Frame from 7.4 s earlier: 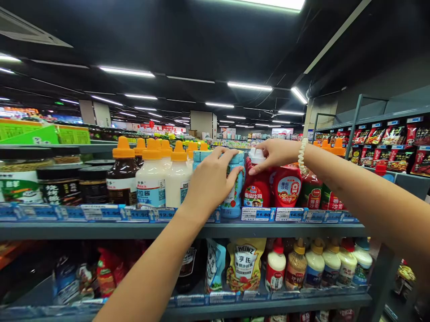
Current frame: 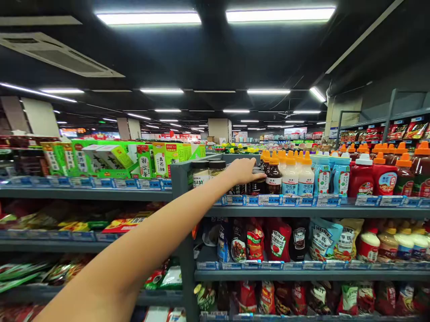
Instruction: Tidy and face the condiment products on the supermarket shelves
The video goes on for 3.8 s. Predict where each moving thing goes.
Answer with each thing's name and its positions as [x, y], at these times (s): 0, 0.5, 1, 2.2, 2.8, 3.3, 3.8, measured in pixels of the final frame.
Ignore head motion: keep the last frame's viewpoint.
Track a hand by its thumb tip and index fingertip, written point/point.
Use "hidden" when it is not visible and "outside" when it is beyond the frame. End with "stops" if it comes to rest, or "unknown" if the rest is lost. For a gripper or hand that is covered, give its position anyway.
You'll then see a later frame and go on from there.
left hand: [266, 175]/[256, 166] [245, 172]/[236, 174] [246, 171]/[235, 170] unknown

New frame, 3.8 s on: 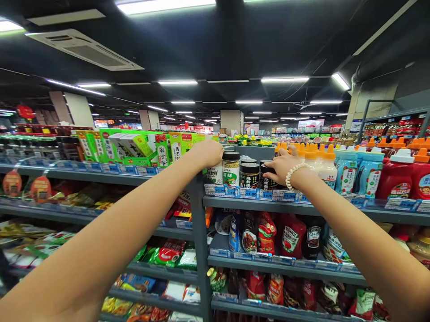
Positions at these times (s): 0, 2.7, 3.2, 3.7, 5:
left hand: [225, 149]/[218, 154] [258, 238]/[243, 223] [252, 235]/[238, 224] [253, 237]/[241, 221] [250, 236]/[234, 220]
right hand: [264, 174]/[268, 170] outside unknown

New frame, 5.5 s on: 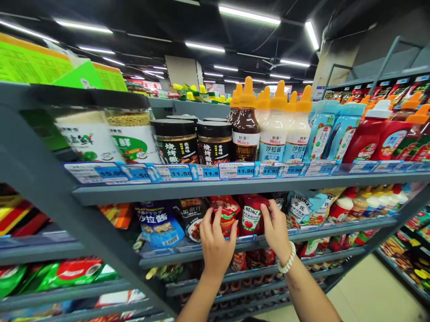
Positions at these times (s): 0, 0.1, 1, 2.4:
light blue Heinz pouch: [302, 208] [302, 208] [314, 203] [301, 210]
left hand: [235, 221]/[220, 207] [235, 220]/[224, 208] [240, 222]/[230, 210] [260, 225]/[246, 213]
right hand: [263, 206]/[260, 213] [261, 202]/[261, 211] [287, 196]/[288, 194] [319, 206]/[325, 200]

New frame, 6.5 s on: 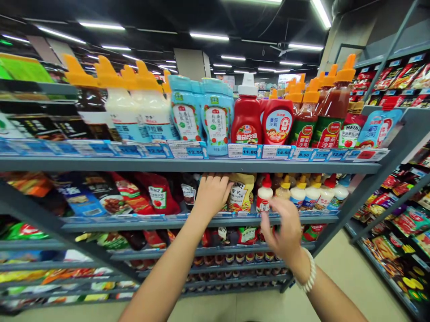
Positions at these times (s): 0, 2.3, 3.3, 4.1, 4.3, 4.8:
light blue Heinz pouch: [214, 195] [221, 195] [207, 189] [213, 192] stops
left hand: [231, 184]/[227, 177] [223, 187]/[219, 178] [224, 190]/[230, 177] [116, 231]/[119, 219] [134, 231]/[139, 216] [154, 226]/[157, 217]

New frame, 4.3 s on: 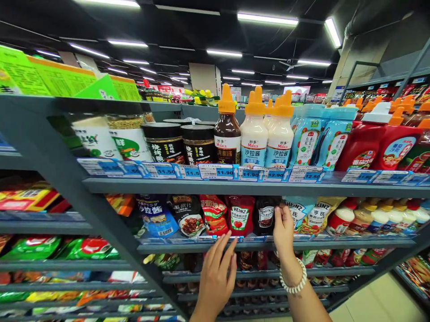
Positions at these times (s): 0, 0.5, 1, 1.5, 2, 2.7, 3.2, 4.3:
left hand: [231, 256]/[237, 239] [250, 251]/[256, 242] [340, 243]/[345, 231] [351, 222]/[342, 207] [349, 223]/[341, 207] [373, 218]/[376, 205] [381, 222]/[380, 207] [299, 287]/[292, 275]
right hand: [277, 208]/[273, 209] [283, 222]/[283, 210] [403, 233]/[397, 224] [372, 214]/[371, 206] [374, 214]/[367, 207] [392, 207]/[393, 203] [394, 210]/[395, 208] [313, 252]/[314, 252]

